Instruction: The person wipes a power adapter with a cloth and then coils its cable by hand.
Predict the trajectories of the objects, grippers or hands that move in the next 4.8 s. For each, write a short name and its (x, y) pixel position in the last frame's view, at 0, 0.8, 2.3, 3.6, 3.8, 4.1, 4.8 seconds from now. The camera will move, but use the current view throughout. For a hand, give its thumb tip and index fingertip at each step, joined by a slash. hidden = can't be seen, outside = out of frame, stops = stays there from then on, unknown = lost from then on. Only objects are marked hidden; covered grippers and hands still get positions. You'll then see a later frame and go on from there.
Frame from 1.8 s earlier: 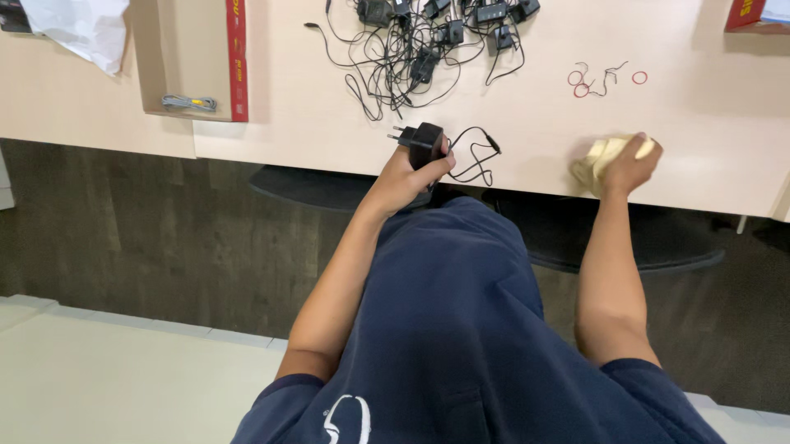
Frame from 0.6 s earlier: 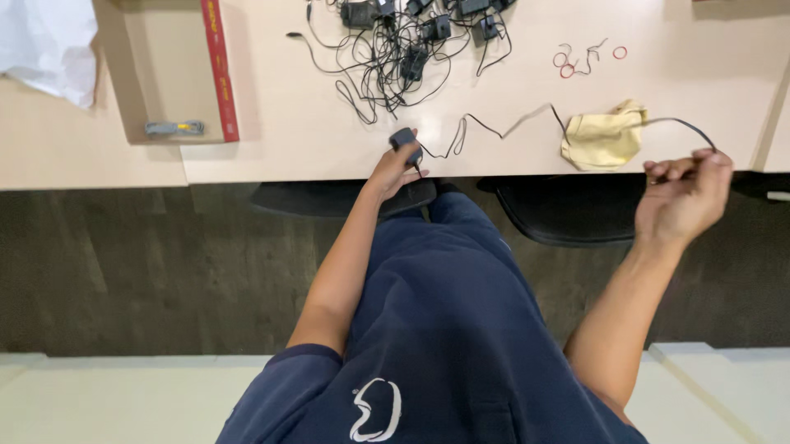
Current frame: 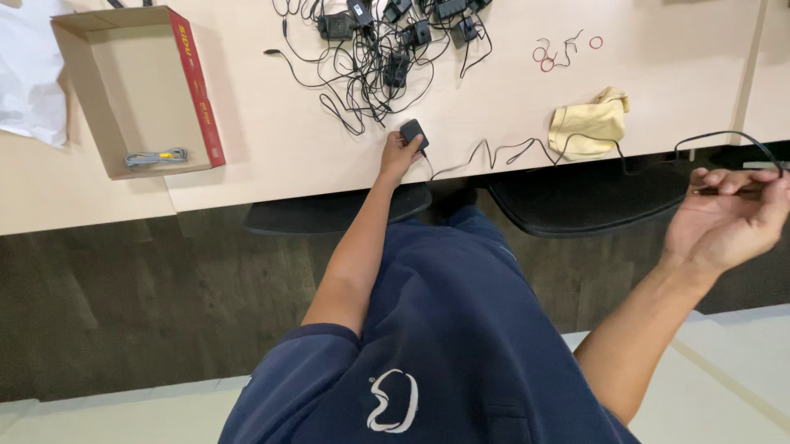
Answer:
black power adapter with cable: (413, 136) (459, 118) (446, 123) (515, 105) (518, 99) (509, 103) (500, 78)
left hand: (427, 126)/(414, 126) (558, 115)/(550, 81) (500, 127)/(508, 118) (504, 114)/(506, 102) (516, 119)/(515, 94) (499, 108)/(499, 103) (485, 95)/(488, 80)
right hand: (778, 194)/(747, 195) (654, 124)/(643, 124) (518, 99)/(497, 100) (542, 90)/(518, 92) (538, 96)/(509, 78) (540, 98)/(516, 75) (573, 102)/(565, 87)

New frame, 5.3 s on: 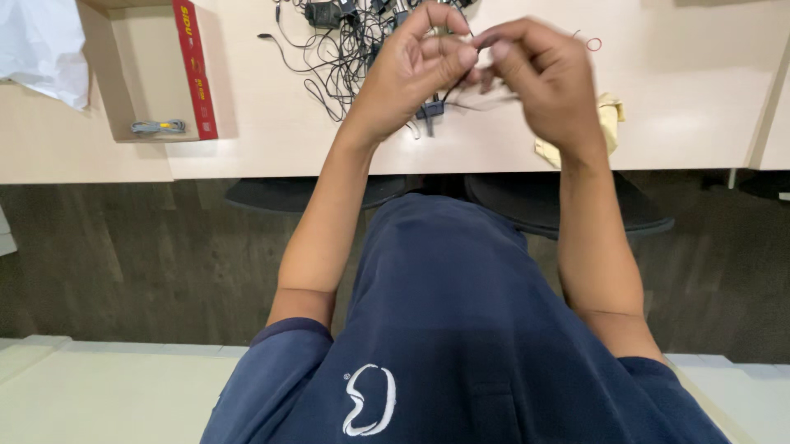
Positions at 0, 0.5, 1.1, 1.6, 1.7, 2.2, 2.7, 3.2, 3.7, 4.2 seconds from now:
black power adapter with cable: (431, 109) (481, 95) (422, 102) (425, 95) (425, 94) (443, 106) (444, 117) (446, 109) (429, 96) (423, 96)
left hand: (467, 57)/(463, 36) (434, 86)/(460, 82) (467, 97)/(491, 103) (446, 100)/(455, 130) (447, 99)/(457, 127) (435, 89)/(453, 89) (409, 71)/(429, 85) (440, 82)/(449, 101) (458, 106)/(474, 117) (451, 100)/(468, 111)
right hand: (497, 46)/(484, 39) (546, 18)/(522, 34) (508, 53)/(498, 56) (484, 98)/(476, 70) (487, 93)/(481, 78) (478, 96)/(480, 101) (450, 134)/(455, 126) (470, 132)/(476, 123) (490, 92)/(494, 85) (503, 106)/(502, 111)

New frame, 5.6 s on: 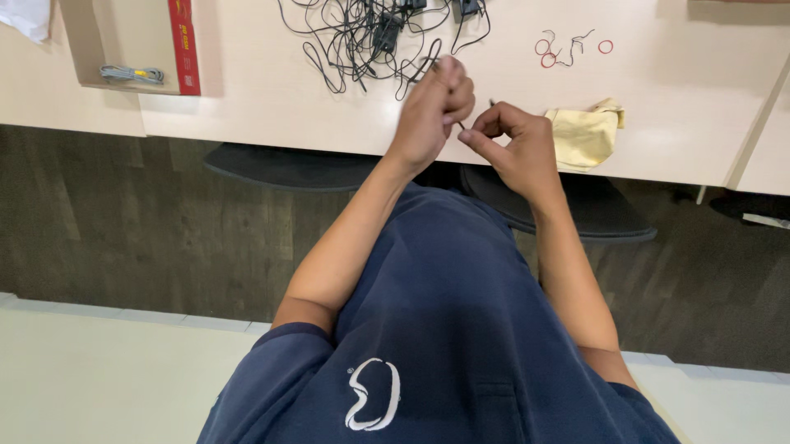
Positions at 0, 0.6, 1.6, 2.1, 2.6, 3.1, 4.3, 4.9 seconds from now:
black power adapter with cable: (457, 118) (438, 90) (437, 90) (440, 91) (441, 98) (444, 95) (541, 95) (451, 102)
left hand: (446, 57)/(458, 87) (467, 83)/(486, 112) (502, 119)/(505, 114) (487, 105)/(472, 149) (491, 115)/(503, 146) (499, 110)/(492, 144) (513, 97)/(519, 87) (534, 115)/(529, 92)
right hand: (468, 134)/(476, 132) (513, 115)/(515, 111) (511, 109)/(513, 96) (500, 114)/(500, 114) (508, 102)/(505, 108) (528, 112)/(522, 89) (568, 74)/(545, 88) (563, 79)/(541, 82)

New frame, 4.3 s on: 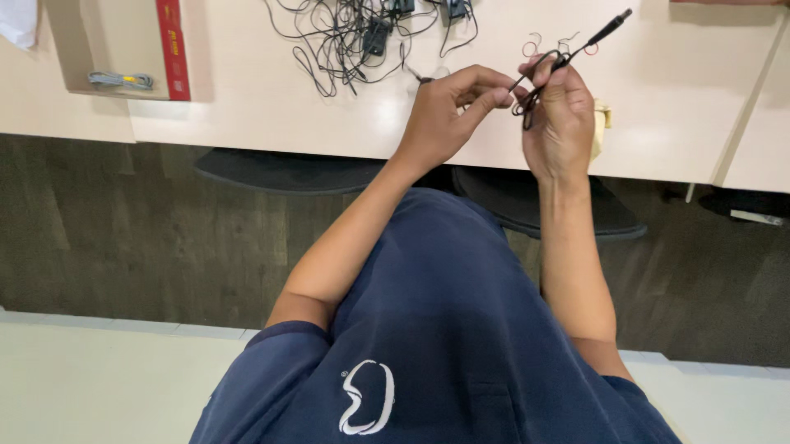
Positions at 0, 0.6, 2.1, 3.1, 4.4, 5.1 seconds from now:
black power adapter with cable: (533, 94) (444, 100) (525, 114) (497, 97) (508, 93) (434, 74)
left hand: (505, 95)/(512, 86) (527, 114)/(521, 90) (472, 92)/(480, 60) (487, 86)/(487, 72) (517, 62)/(539, 66) (483, 63)/(502, 66)
right hand: (559, 72)/(537, 86) (555, 78)/(533, 81) (554, 82)/(543, 91) (495, 91)/(491, 83) (500, 87)/(486, 98) (472, 100)/(458, 97)

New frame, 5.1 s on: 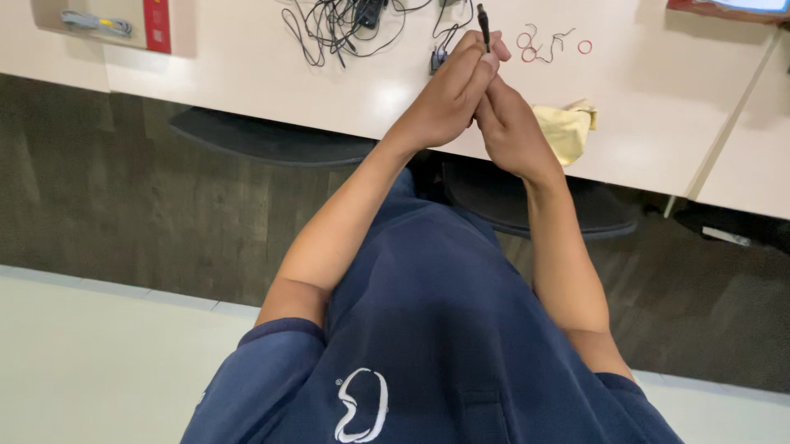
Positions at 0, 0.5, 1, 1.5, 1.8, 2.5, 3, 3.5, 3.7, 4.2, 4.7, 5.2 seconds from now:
black power adapter with cable: (439, 60) (450, 73) (536, 86) (511, 75) (504, 80) (494, 79) (430, 94) (535, 93) (520, 86) (523, 71) (508, 77) (435, 125)
left hand: (492, 52)/(510, 58) (478, 110)/(482, 114) (480, 58)/(486, 64) (501, 69)/(496, 60) (500, 82)/(491, 65) (515, 54)/(527, 63) (485, 112)/(493, 112) (479, 76)/(486, 73) (492, 73)/(489, 75) (503, 65)/(504, 68) (500, 72)/(498, 71) (520, 60)/(568, 40)
right hand: (477, 91)/(462, 87) (595, 52)/(574, 64) (545, 73)/(526, 82) (512, 72)/(494, 66) (501, 78)/(481, 67) (490, 80)/(473, 94) (567, 59)/(546, 76) (546, 72)/(524, 88) (524, 75)/(502, 84) (521, 74)/(501, 87) (502, 79)/(488, 80) (521, 81)/(502, 101)

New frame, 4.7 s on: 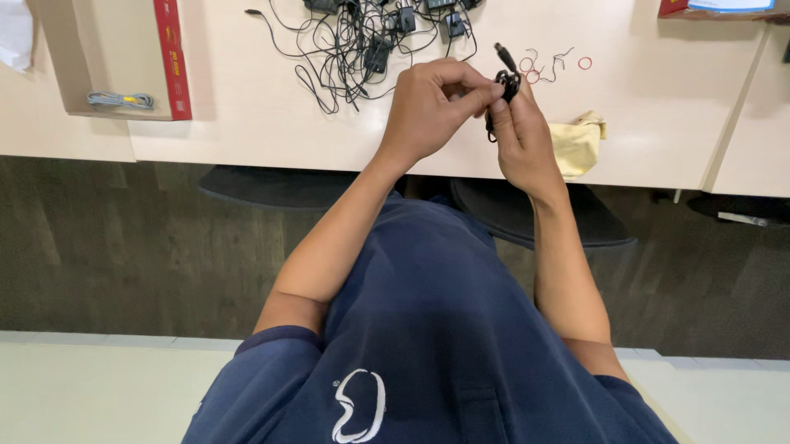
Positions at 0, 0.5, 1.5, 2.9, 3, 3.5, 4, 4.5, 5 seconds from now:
black power adapter with cable: (502, 94) (437, 144) (547, 45) (470, 131) (482, 127) (460, 128) (464, 146) (453, 166) (479, 149)
left hand: (494, 90)/(492, 89) (512, 80)/(555, 57) (503, 58)/(531, 48) (502, 66)/(517, 52) (510, 70)/(524, 56) (506, 79)/(527, 58) (500, 55)/(509, 89) (492, 72)/(530, 91) (494, 53)/(534, 65)
right hand: (497, 96)/(483, 98) (514, 97)/(498, 116) (537, 63)/(517, 64) (515, 86)/(497, 88) (515, 83)/(497, 82) (509, 96)/(491, 106) (497, 101)/(474, 112) (511, 97)/(499, 103) (527, 93)/(478, 108)

